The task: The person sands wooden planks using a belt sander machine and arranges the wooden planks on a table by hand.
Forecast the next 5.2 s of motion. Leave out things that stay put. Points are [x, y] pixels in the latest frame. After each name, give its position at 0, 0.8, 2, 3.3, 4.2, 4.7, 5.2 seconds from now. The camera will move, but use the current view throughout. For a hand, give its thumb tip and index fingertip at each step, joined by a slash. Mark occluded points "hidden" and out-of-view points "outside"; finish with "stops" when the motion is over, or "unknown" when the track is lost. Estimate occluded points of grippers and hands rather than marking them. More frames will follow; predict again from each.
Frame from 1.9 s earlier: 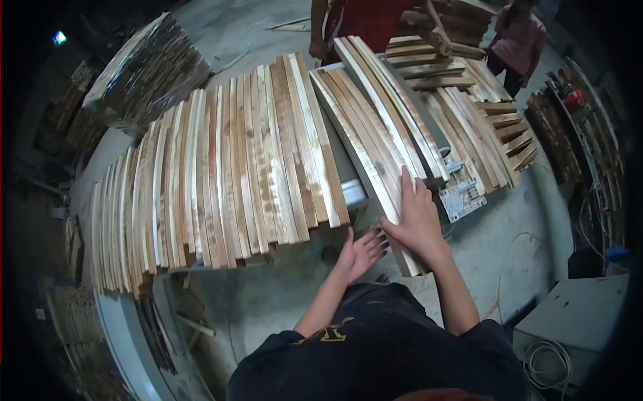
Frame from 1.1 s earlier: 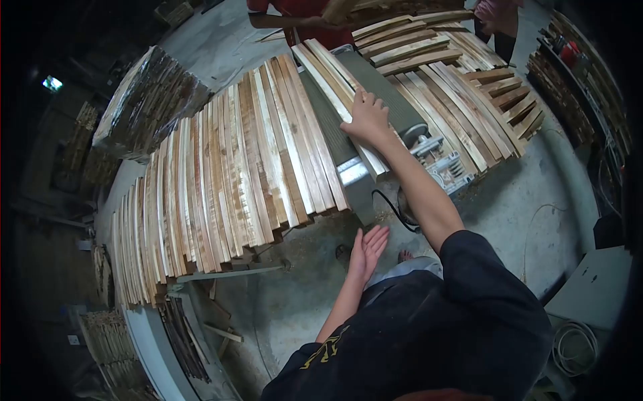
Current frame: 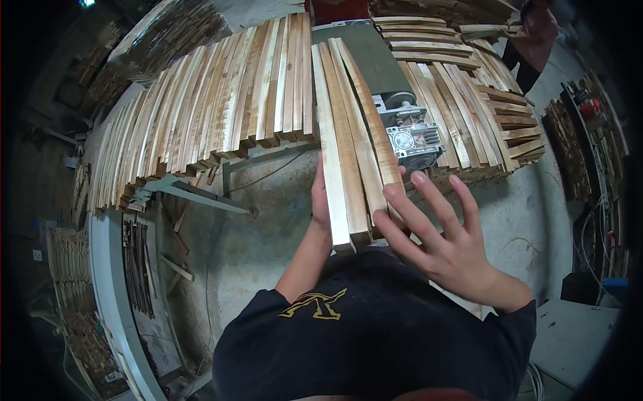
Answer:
bundle of white and tan wooden planks: [352, 138] [358, 143] [370, 145] [324, 76] stops
bundle of mottled brown wooden planks: hidden hidden hidden hidden [373, 46] [364, 49] [372, 89]
left hand: [326, 155]/[379, 145] [335, 166]/[381, 155] [354, 192]/[389, 194] [338, 181]/[360, 186] [374, 198]/[381, 208] [351, 212]/[360, 214] [359, 158]/[394, 164]
right hand: [395, 240]/[392, 215] [411, 265]/[453, 270] [384, 136]/[385, 125] [359, 136]/[359, 121] [414, 114]/[416, 121] [348, 69]/[369, 52] [369, 129]/[383, 98]

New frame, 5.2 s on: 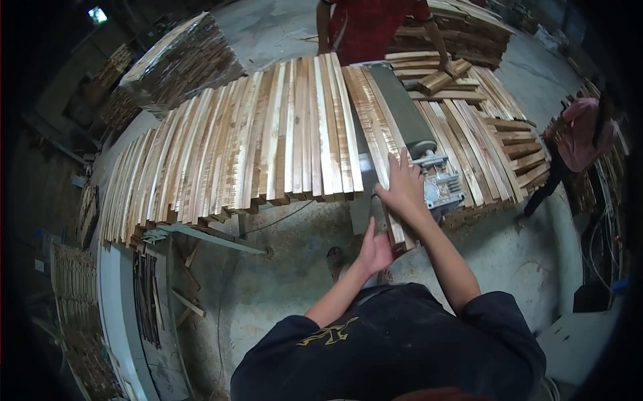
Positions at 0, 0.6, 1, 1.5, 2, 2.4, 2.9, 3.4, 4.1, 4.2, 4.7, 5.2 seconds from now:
bundle of mottled brown wooden planks: [385, 148] [394, 205] [389, 202] [398, 202] [396, 199] [393, 188] [383, 131] [367, 124] stops
bundle of beige and brown wooden planks: hidden hidden hidden hidden hidden hidden hidden [399, 99] [399, 99] [399, 99] [396, 97] [407, 170]
left hand: [372, 216]/[406, 220] [368, 230]/[397, 226] [374, 230]/[411, 233] [377, 231]/[403, 225] [378, 229]/[413, 226] [377, 226]/[405, 223] [352, 205]/[392, 207] [354, 221]/[388, 224] [374, 201]/[398, 198] [378, 208]/[397, 200] unknown
right hand: [381, 188]/[395, 155] [405, 205]/[411, 190] [484, 177]/[482, 165] [417, 179]/[411, 171] [415, 184]/[416, 167] [383, 226]/[401, 186] [363, 135]/[375, 109] [387, 165]/[391, 148] [448, 224]/[448, 212] [449, 205]/[453, 191] [392, 121]/[409, 105] [422, 228]/[441, 206]

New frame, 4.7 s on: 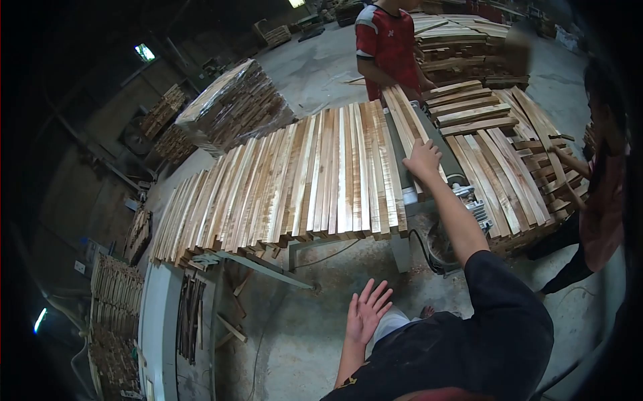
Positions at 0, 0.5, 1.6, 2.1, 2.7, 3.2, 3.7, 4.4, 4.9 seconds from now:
bundle of beige and brown wooden planks: [415, 136] [423, 208] [428, 220] [428, 222] [428, 224] [427, 226] [430, 229] [431, 217] [408, 158]
right hand: [405, 161]/[421, 143] [425, 262]/[445, 240] [437, 254]/[439, 243] [439, 257]/[444, 243] [437, 250]/[446, 231] [506, 216]/[505, 193] [462, 199]/[459, 195] [419, 230]/[429, 192] [393, 159]/[408, 136]

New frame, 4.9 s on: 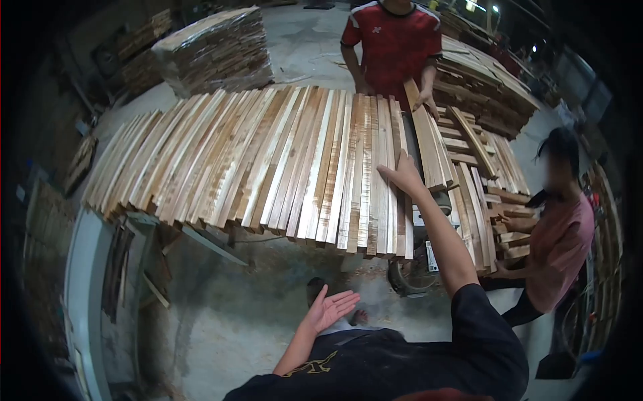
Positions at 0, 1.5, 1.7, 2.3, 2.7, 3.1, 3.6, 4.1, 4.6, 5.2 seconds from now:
bundle of golden and cream wooden planks: hidden [434, 179] [433, 231] [426, 247] [428, 246] [435, 247] [428, 259] [425, 260] [426, 259] [436, 266]
left hand: [325, 284]/[352, 292] [383, 274]/[404, 285] [400, 273]/[428, 283] [402, 279]/[431, 291] [405, 281]/[434, 291] [411, 283]/[434, 288] [396, 305]/[417, 308] [392, 309]/[425, 314] [402, 309]/[425, 315] [419, 308]/[443, 311]
right hand: [380, 168]/[402, 148] [422, 204]/[438, 193] [419, 278]/[442, 259] [474, 234]/[478, 220] [500, 224]/[500, 214] [443, 238]/[443, 225] [422, 290]/[414, 271] [418, 318]/[411, 297] [472, 223]/[479, 213] [457, 217]/[459, 220]

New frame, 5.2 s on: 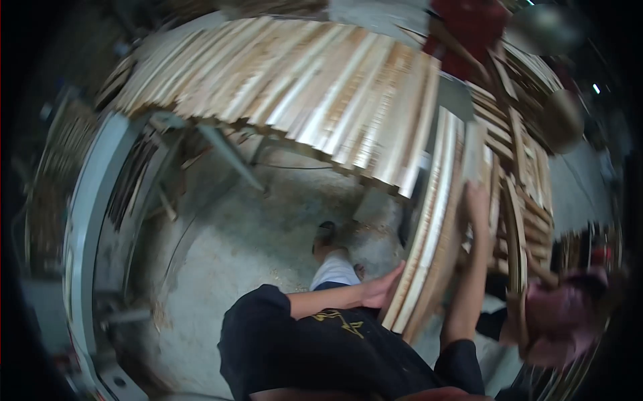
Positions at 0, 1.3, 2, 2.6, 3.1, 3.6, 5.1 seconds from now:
bundle of golden and cream wooden planks: [434, 223] [445, 130] [438, 130] stops
bundle of cream and reddish wooden planks: hidden hidden hidden hidden hidden [486, 114] [456, 220]
left hand: [402, 262]/[427, 277] [370, 232]/[393, 241] [414, 198]/[420, 201] [436, 237]/[442, 238] [419, 249]/[423, 242] [384, 246]/[388, 239] [425, 242]/[449, 270]
right hand: [470, 181]/[472, 188] [437, 133]/[459, 126] [458, 223]/[468, 211] [459, 225]/[468, 212] [511, 179]/[516, 183] [468, 144]/[495, 135] [486, 206]/[476, 215]

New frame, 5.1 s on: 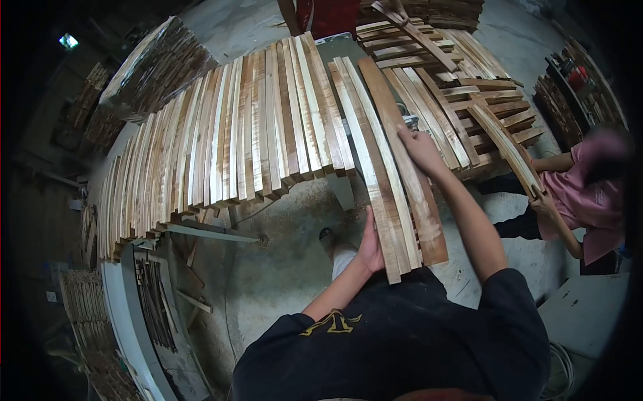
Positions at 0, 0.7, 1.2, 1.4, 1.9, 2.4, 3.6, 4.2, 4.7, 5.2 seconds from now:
bundle of cream and reddish wooden planks: [380, 165] [377, 159] [390, 161] [387, 163] [383, 172] [394, 170] [346, 91] [352, 87] stops
bundle of brown wooden planks: hidden hidden hidden hidden hidden hidden hidden [369, 49] [372, 65] [409, 133]
left hand: [362, 207]/[409, 214] [368, 207]/[413, 210] [372, 204]/[420, 200] [371, 210]/[413, 208] [366, 228]/[420, 224] [392, 226]/[426, 223] [326, 202]/[357, 192] [355, 195]/[380, 189] [361, 204]/[385, 200] [409, 177]/[440, 177]
right hand: [400, 130]/[403, 144] [405, 128]/[396, 129] [399, 132]/[391, 117] [391, 136]/[388, 123] [389, 236]/[382, 200] [400, 119]/[412, 105] [325, 79]/[339, 62] [374, 64]/[395, 53] [374, 80]/[389, 63] [423, 197]/[444, 162]

